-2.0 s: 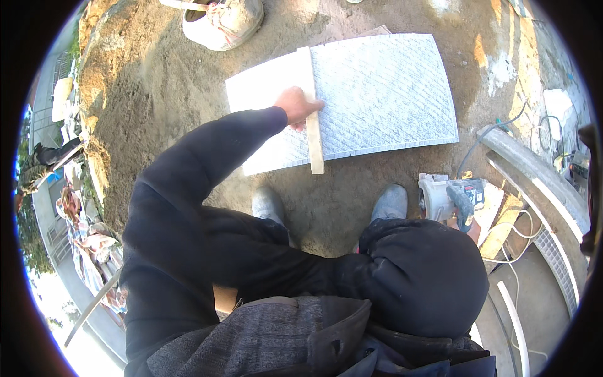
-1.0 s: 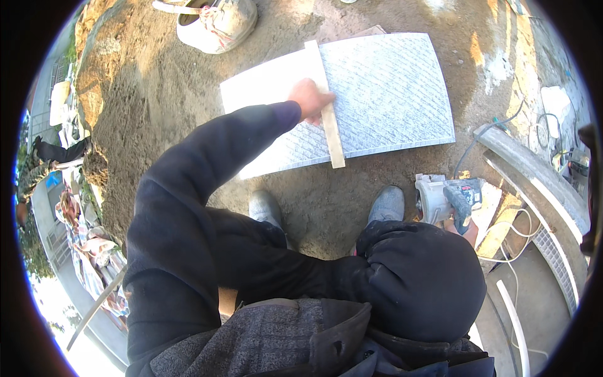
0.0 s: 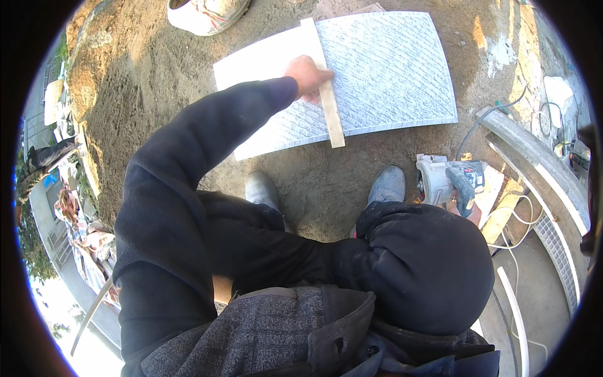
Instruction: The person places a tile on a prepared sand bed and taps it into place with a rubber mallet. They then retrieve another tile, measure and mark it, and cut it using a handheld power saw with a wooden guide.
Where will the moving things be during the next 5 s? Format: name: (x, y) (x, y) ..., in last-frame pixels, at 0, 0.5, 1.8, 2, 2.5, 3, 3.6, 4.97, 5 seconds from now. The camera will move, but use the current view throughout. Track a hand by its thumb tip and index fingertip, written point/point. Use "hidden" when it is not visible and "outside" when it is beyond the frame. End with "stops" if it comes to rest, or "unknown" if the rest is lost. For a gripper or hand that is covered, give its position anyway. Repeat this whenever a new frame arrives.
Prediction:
left hand: (335, 74)/(318, 87) (334, 74)/(319, 85) (307, 90)/(304, 47) (309, 89)/(305, 46) (312, 88)/(306, 47) unknown
right hand: (452, 203)/(453, 195) (446, 213)/(448, 205) (437, 224)/(439, 217) (433, 230)/(435, 223) (432, 231)/(434, 224) (431, 233)/(433, 226) (431, 233)/(433, 226) (447, 208)/(450, 202) (447, 207)/(450, 201)

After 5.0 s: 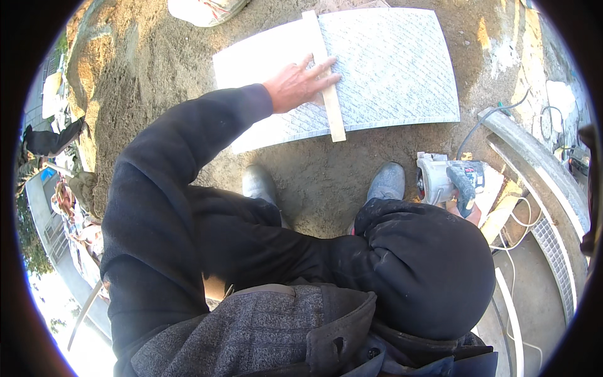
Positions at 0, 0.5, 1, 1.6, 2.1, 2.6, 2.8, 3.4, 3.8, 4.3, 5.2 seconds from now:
left hand: (309, 93)/(337, 75) (314, 91)/(335, 65) (336, 58)/(312, 57) (336, 59)/(315, 49) (337, 60)/(312, 55) (331, 95)/(318, 48) (329, 90)/(318, 49) (329, 89)/(320, 50) (329, 88)/(318, 50) (329, 98)/(319, 50) (327, 111)/(316, 51)
right hand: (447, 207)/(449, 201) (450, 200)/(452, 194) (449, 203)/(453, 190) (451, 199)/(453, 189) (450, 201)/(452, 195) (452, 201)/(453, 195) (452, 200)/(453, 196) (450, 201)/(452, 196) (449, 200)/(452, 193) (450, 199)/(452, 189) (336, 141)/(339, 148)

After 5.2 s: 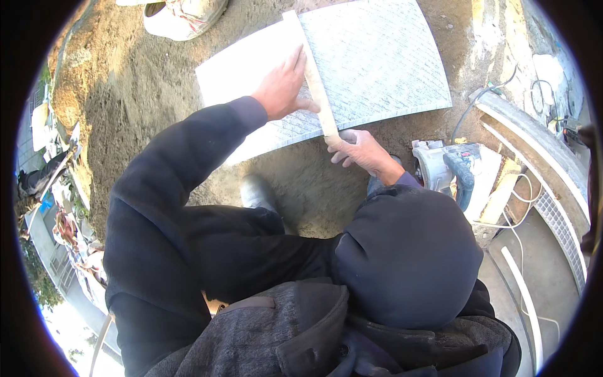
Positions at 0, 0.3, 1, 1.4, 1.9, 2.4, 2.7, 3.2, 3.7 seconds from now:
handheld power saw: (448, 168) (448, 168) (448, 168) (448, 168) (448, 168) (448, 168) (447, 164) (447, 164) (471, 148)
right hand: (330, 141)/(333, 147) (328, 137)/(326, 143) (329, 136)/(326, 143) (329, 138)/(327, 144) (329, 139)/(327, 143) (407, 145)/(401, 142) (465, 195)/(476, 183) (449, 182)/(451, 177) (496, 153)/(494, 147)

